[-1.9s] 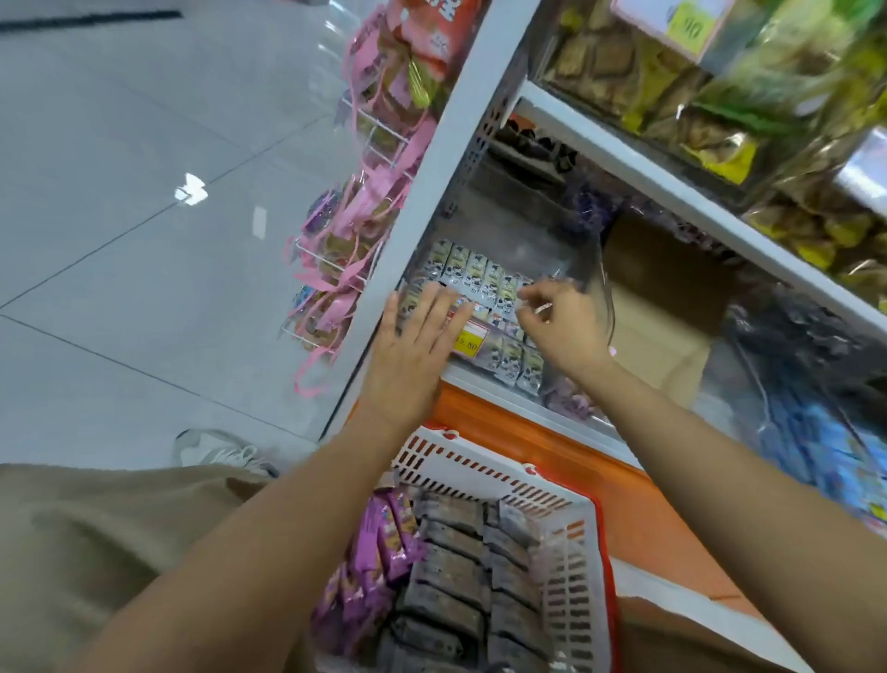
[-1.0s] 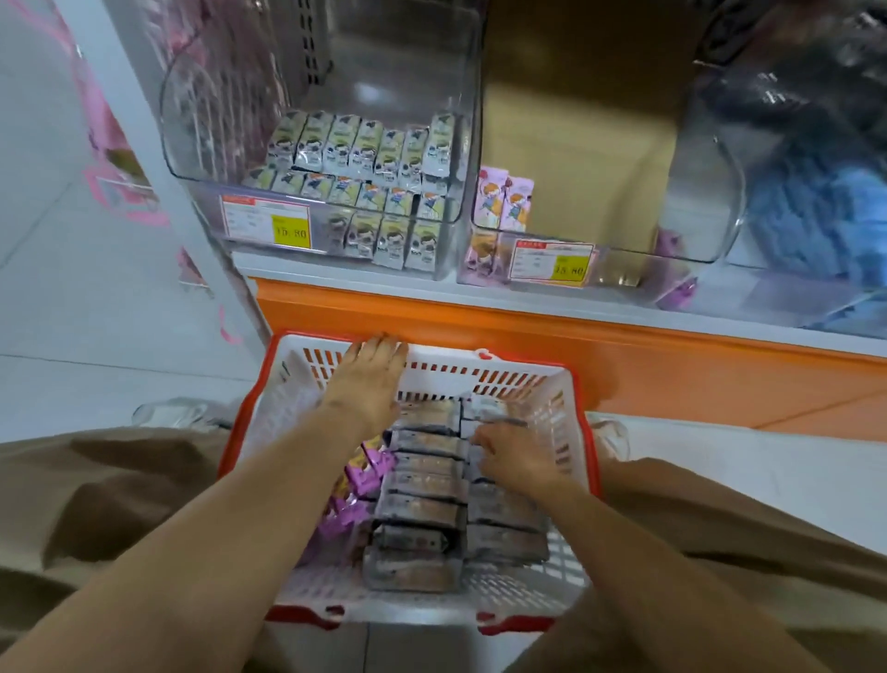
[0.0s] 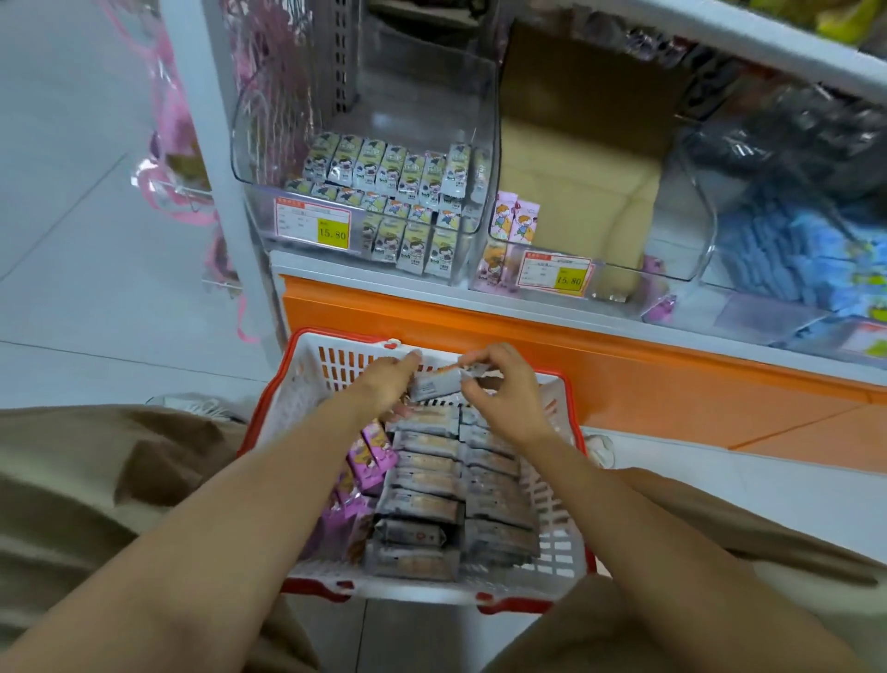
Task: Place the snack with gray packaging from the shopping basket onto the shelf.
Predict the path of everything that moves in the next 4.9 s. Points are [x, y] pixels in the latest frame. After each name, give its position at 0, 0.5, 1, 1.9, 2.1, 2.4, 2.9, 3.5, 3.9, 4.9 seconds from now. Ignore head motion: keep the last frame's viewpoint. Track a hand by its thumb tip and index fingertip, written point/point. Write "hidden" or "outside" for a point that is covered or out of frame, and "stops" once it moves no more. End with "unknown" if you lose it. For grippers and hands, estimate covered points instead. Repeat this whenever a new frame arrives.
gray snack packet: [438, 383] [410, 304] [409, 163] [442, 160] [425, 163] [435, 167] stops
gray snack packet: hidden hidden hidden hidden hidden hidden hidden [485, 494] [463, 425] [395, 162]
left hand: [420, 354]/[415, 378] [382, 264]/[369, 251] [308, 267]/[318, 200] [305, 246]/[323, 191] [304, 266]/[318, 194] [329, 285]/[326, 201] [406, 385]/[424, 331] [406, 398]/[420, 343] [416, 376]/[413, 345] [341, 253]/[320, 185]
right hand: [465, 379]/[460, 365] [412, 325]/[421, 311] [401, 168]/[410, 157] [416, 162]/[429, 148] [399, 164]/[399, 145] [393, 223]/[377, 210] [470, 428]/[465, 417] [472, 508]/[475, 490] [475, 407]/[476, 401] [410, 178]/[416, 171]

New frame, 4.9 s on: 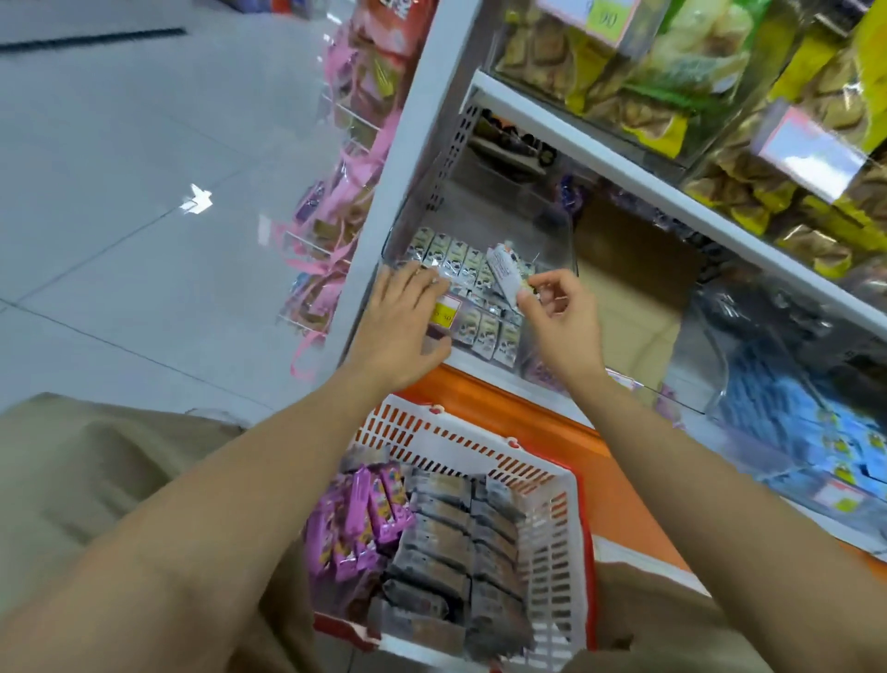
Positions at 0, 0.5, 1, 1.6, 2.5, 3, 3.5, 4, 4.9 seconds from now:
gray snack packet: [507, 275] [495, 260] [487, 264] [493, 268] stops
gray snack packet: hidden hidden hidden hidden [480, 556] [480, 474] [500, 407] [521, 275] [473, 256]
left hand: [449, 331]/[444, 276] [411, 314]/[444, 279] [412, 313]/[443, 276] [448, 389]/[466, 333] [425, 457]/[438, 403] [473, 473]/[479, 451] [498, 416]/[505, 418] [441, 336]/[459, 280] [421, 312]/[456, 284]
right hand: [521, 291]/[525, 287] [497, 257]/[506, 257] [483, 271]/[493, 269] [509, 375]/[503, 367] [464, 555]/[459, 549] [490, 477]/[488, 469] [503, 440]/[517, 426] [523, 296]/[535, 286] [467, 254]/[479, 257]

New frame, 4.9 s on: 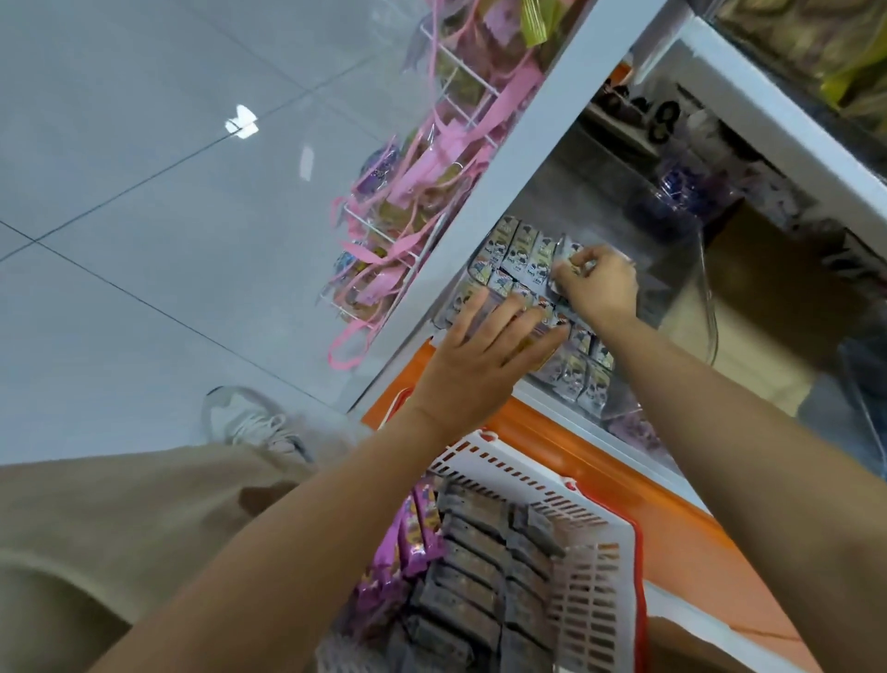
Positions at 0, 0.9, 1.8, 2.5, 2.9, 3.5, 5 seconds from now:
gray snack packet: hidden hidden [513, 526] [526, 498] [528, 473] [595, 338] [547, 255]
left hand: [503, 346]/[554, 315] [525, 483]/[556, 447] [473, 490]/[500, 439] [506, 482]/[507, 463] [536, 462]/[534, 465] [531, 353]/[530, 320] [462, 355]/[514, 299]
right hand: [559, 261]/[573, 266] [629, 470]/[621, 461] [533, 539]/[542, 509] [559, 519]/[573, 497] [565, 535]/[583, 511] [639, 405]/[653, 389] [572, 264]/[568, 259]

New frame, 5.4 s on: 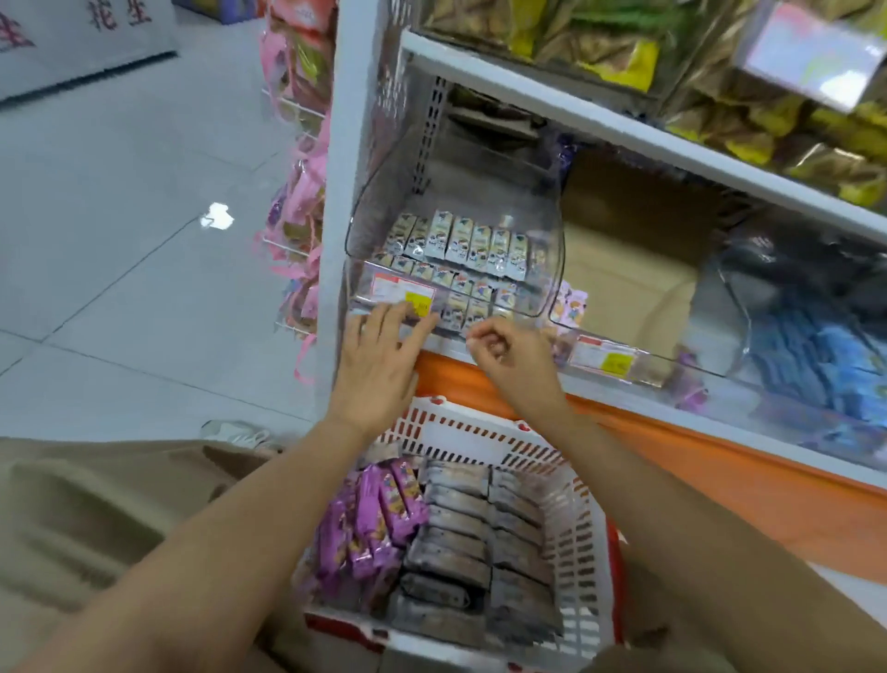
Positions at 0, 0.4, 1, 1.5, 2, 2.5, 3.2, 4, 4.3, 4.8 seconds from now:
gray snack packet: hidden hidden [504, 501] [482, 478] [477, 402] [469, 325] [417, 224] stops
left hand: [400, 373]/[422, 319] [442, 439]/[466, 392] [430, 447]/[451, 399] [443, 449]/[462, 410] [480, 418]/[475, 415] [416, 334]/[425, 302] [363, 312]/[394, 267] [371, 328]/[394, 264] [398, 361]/[417, 288] [444, 446]/[459, 390]
right hand: [473, 340]/[470, 339] [506, 473]/[504, 464] [486, 510]/[481, 495] [489, 480]/[491, 467] [489, 422]/[508, 393] [481, 350]/[488, 325] [413, 208]/[425, 210] [430, 227]/[421, 209] [466, 303]/[455, 289] [504, 464]/[502, 448]

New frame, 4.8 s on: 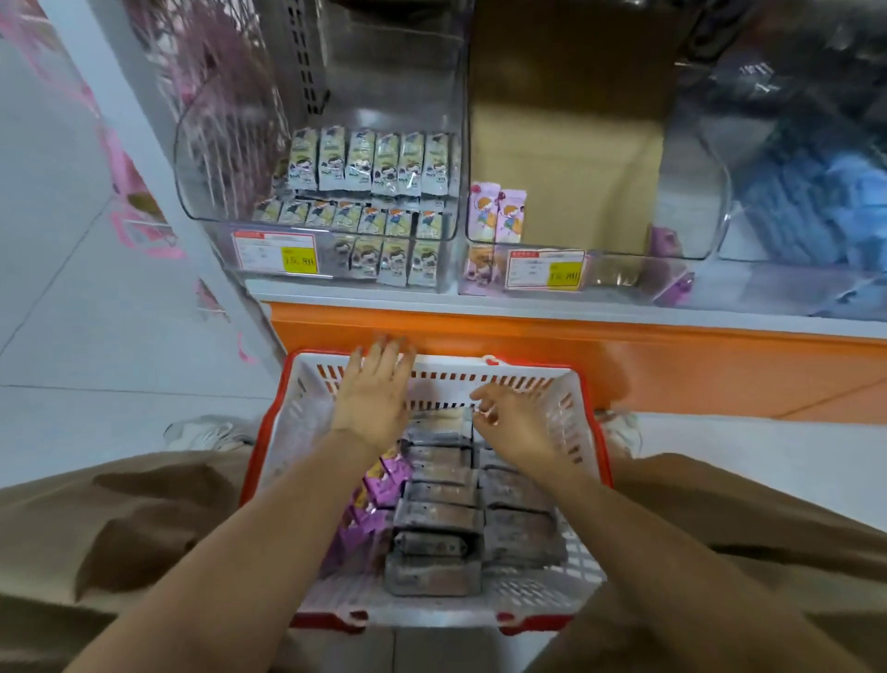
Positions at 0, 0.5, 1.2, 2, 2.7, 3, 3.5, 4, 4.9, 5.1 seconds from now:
gray snack packet: [438, 429] [432, 427] [427, 399] [345, 292] [264, 147] [273, 161] [282, 160] [279, 152] stops
left hand: [404, 405]/[406, 341] [382, 410]/[388, 343] [413, 404]/[418, 367] [323, 315]/[338, 296] [232, 305]/[228, 216] [236, 287]/[234, 219] [243, 287]/[229, 212] [265, 295]/[249, 229] [397, 400]/[399, 341] [389, 399]/[400, 348]
right hand: [473, 410]/[470, 392] [456, 438]/[457, 414] [438, 385]/[439, 375] [370, 317]/[372, 278] [274, 150]/[278, 133] [251, 136]/[268, 131] [274, 144]/[277, 140] [321, 188]/[312, 189] [483, 430]/[481, 417] [483, 440]/[479, 417]

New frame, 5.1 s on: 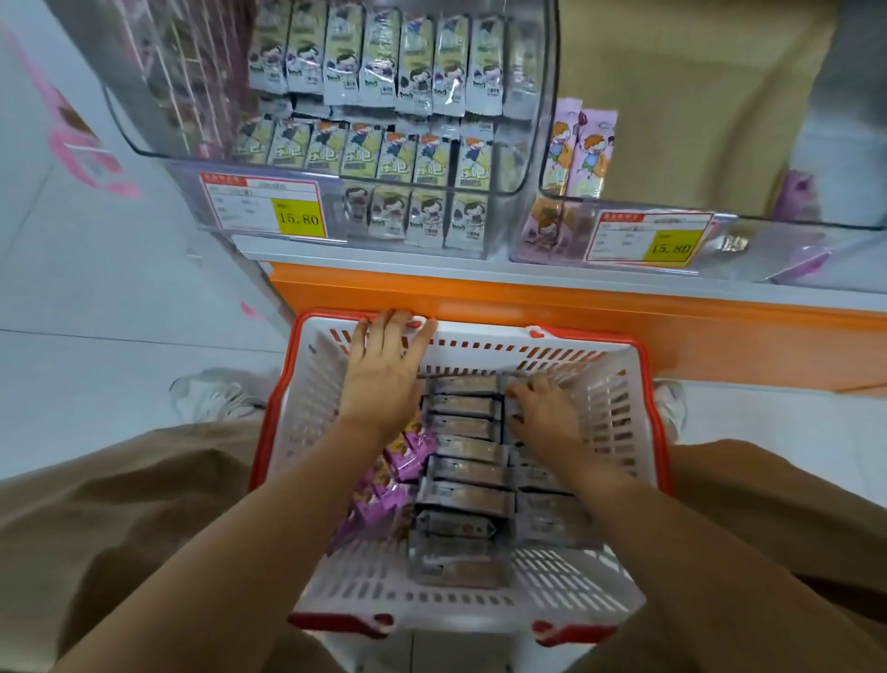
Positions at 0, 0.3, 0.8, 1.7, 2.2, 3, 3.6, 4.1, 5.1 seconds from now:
gray snack packet: [516, 387] [517, 386] [493, 370] [391, 249] [426, 121] [462, 164] stops
left hand: [413, 373]/[426, 314] [409, 377]/[423, 319] [425, 363]/[420, 358] [283, 269]/[287, 228] [295, 260]/[261, 137] [255, 258]/[276, 153] [315, 308]/[308, 212] [406, 373]/[415, 310] [407, 372]/[410, 315]
right hand: [516, 415]/[511, 387] [517, 415]/[512, 385] [512, 368]/[518, 354] [430, 300]/[421, 263] [412, 108]/[437, 100] [441, 126]/[474, 162] [387, 259]/[361, 235] [520, 420]/[519, 408] [524, 400]/[520, 374]

